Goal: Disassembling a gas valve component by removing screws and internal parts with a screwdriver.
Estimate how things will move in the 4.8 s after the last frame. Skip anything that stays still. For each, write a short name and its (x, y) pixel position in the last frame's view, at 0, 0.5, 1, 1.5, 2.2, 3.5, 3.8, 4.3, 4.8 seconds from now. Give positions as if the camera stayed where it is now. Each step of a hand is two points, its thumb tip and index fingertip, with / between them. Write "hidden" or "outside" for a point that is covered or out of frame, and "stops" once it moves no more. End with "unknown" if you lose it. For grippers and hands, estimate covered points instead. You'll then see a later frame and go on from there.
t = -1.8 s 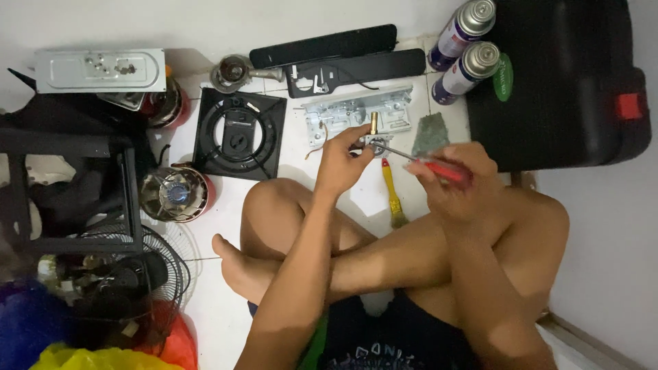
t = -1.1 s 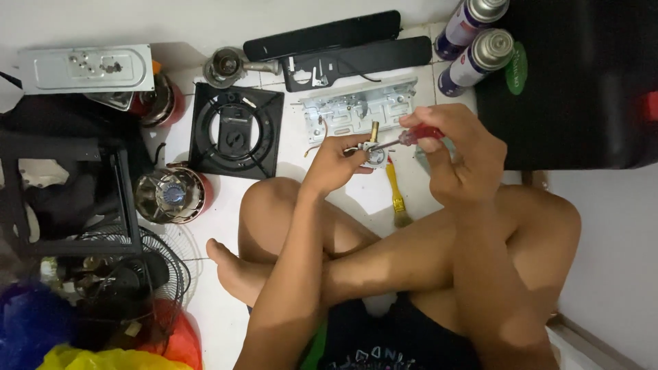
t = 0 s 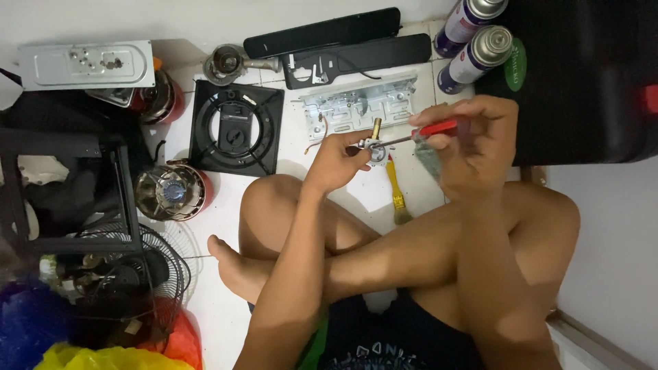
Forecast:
red-handled screwdriver: (415, 136) (412, 136) (408, 132) (415, 133) (411, 134) (430, 154) (416, 175) (406, 175) (405, 177)
metal gas valve with brass stem: (373, 149) (374, 150) (377, 155) (380, 159) (379, 158) (366, 134) (363, 123) (357, 119) (361, 123)
left hand: (363, 157)/(372, 136) (364, 158)/(372, 136) (367, 157)/(376, 138) (372, 162)/(382, 144) (369, 161)/(379, 143) (366, 144)/(366, 115) (359, 131)/(361, 97) (352, 129)/(356, 97) (356, 133)/(363, 103)
right hand: (433, 136)/(452, 112) (456, 133)/(447, 107) (432, 125)/(436, 100) (418, 120)/(442, 95) (449, 125)/(431, 97) (444, 172)/(443, 147) (435, 197)/(433, 181) (411, 197)/(415, 177) (406, 193)/(417, 182)

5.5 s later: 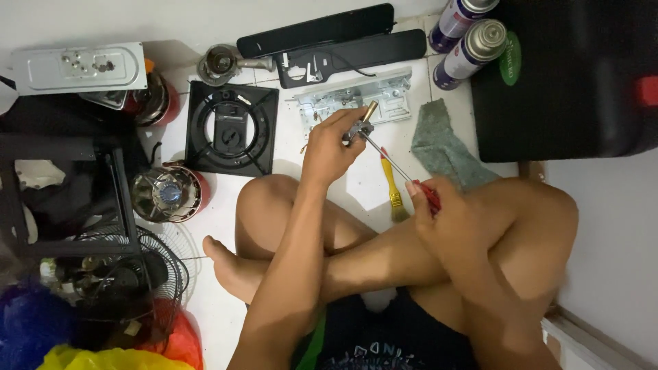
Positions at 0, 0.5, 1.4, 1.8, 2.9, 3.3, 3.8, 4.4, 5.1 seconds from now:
red-handled screwdriver: (405, 177) (419, 173) (398, 134) (407, 126) (398, 126) stops
metal gas valve with brass stem: (360, 129) (359, 138) (362, 164) (362, 167) (362, 163) (361, 162) (361, 163) (361, 161) (360, 156)
left hand: (357, 137)/(365, 110) (359, 147)/(366, 122) (356, 155)/(374, 149) (359, 159)/(375, 157) (360, 156)/(373, 148) (357, 157)/(371, 149) (359, 158)/(373, 151) (360, 156)/(372, 147) (354, 152)/(370, 142)
right hand: (408, 188)/(422, 187) (422, 186)/(436, 175) (414, 127)/(432, 115) (407, 112)/(426, 93) (401, 116)/(420, 104) (410, 128)/(410, 104) (390, 118)/(406, 99) (385, 110)/(407, 101) (392, 114)/(415, 114)

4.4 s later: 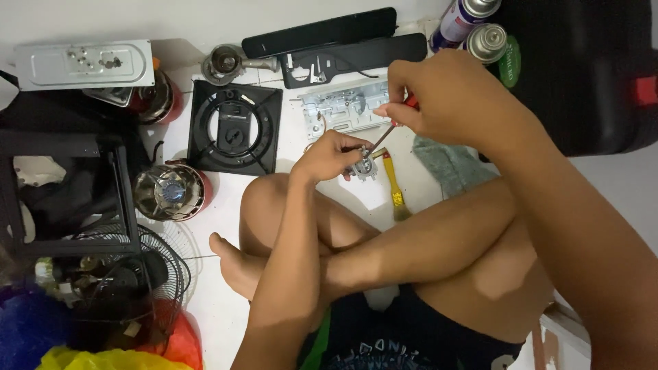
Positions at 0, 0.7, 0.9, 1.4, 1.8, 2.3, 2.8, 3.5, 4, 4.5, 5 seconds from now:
metal gas valve with brass stem: (361, 163) (360, 158) (360, 157) (361, 155) (360, 153) (362, 153) (360, 151) (360, 149) stops
left hand: (360, 158)/(371, 149) (354, 154)/(369, 145) (356, 155)/(369, 146) (354, 152)/(369, 141) (353, 150)/(367, 139) (354, 151)/(368, 137) (351, 149)/(366, 136) stops
right hand: (386, 111)/(406, 103) (393, 115)/(414, 115) (397, 126)/(411, 99) (395, 118)/(411, 103) (405, 132)/(408, 102) (391, 118)/(405, 100) (399, 129)/(408, 102) (389, 117)/(423, 89) (389, 117)/(428, 94) (393, 139)/(407, 116) (397, 138)/(407, 130)

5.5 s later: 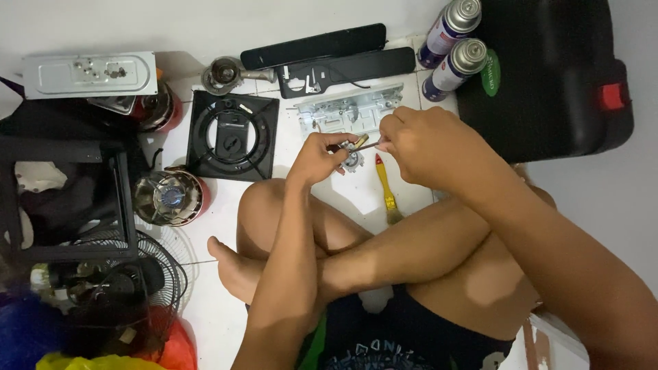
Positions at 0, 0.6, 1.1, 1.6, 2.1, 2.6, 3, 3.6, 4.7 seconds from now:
red-handled screwdriver: (381, 142) (383, 144) (380, 157) (383, 162) stops
right hand: (385, 138)/(390, 136) (388, 140)/(388, 135) (399, 158)/(397, 152) (388, 165)/(397, 161) (386, 169)/(397, 167) stops

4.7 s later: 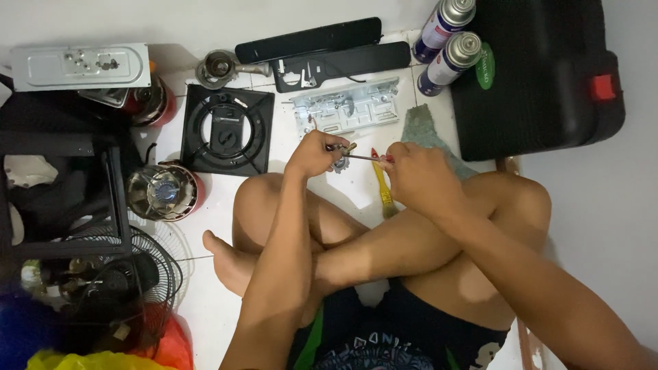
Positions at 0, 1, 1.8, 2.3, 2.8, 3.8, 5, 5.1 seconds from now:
red-handled screwdriver: (380, 159) (381, 156) (381, 153) (400, 168) (392, 170) (396, 160) stops
metal gas valve with brass stem: (340, 157) (341, 156) (338, 151) (323, 119) (324, 120) (313, 112) stops
left hand: (338, 154)/(347, 146) (338, 152)/(346, 143) (334, 151)/(340, 141) (316, 119)/(317, 100) (322, 125)/(322, 106) (322, 123)/(301, 107) (327, 118)/(304, 101) (326, 117)/(303, 102)
right hand: (383, 160)/(394, 160) (387, 158)/(395, 156) (386, 156)/(392, 156) (408, 164)/(410, 162) (401, 166)/(401, 166) (415, 160)/(411, 156) stops

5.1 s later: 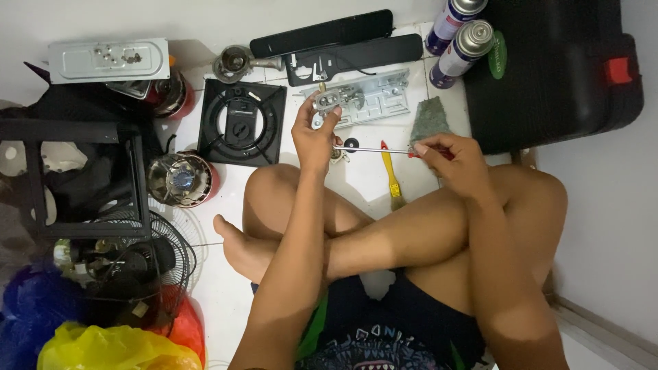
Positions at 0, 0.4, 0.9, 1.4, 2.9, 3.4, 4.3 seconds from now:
red-handled screwdriver: (403, 151) (401, 152) (391, 176) (386, 173) (387, 171) (387, 171) (433, 155)
metal gas valve with brass stem: (327, 101) (318, 100) (309, 93) (306, 90) (309, 90) (312, 91) (327, 96)
left hand: (336, 109)/(315, 94) (327, 106)/(306, 92) (320, 99)/(296, 87) (316, 98)/(293, 86) (319, 99)/(292, 84) (323, 99)/(296, 81) (339, 110)/(317, 78)
right hand: (420, 150)/(416, 150) (419, 146)/(415, 154) (417, 176)/(407, 186) (410, 173)/(400, 182) (407, 174)/(400, 179) (403, 176)/(399, 173) (468, 161)/(465, 150)

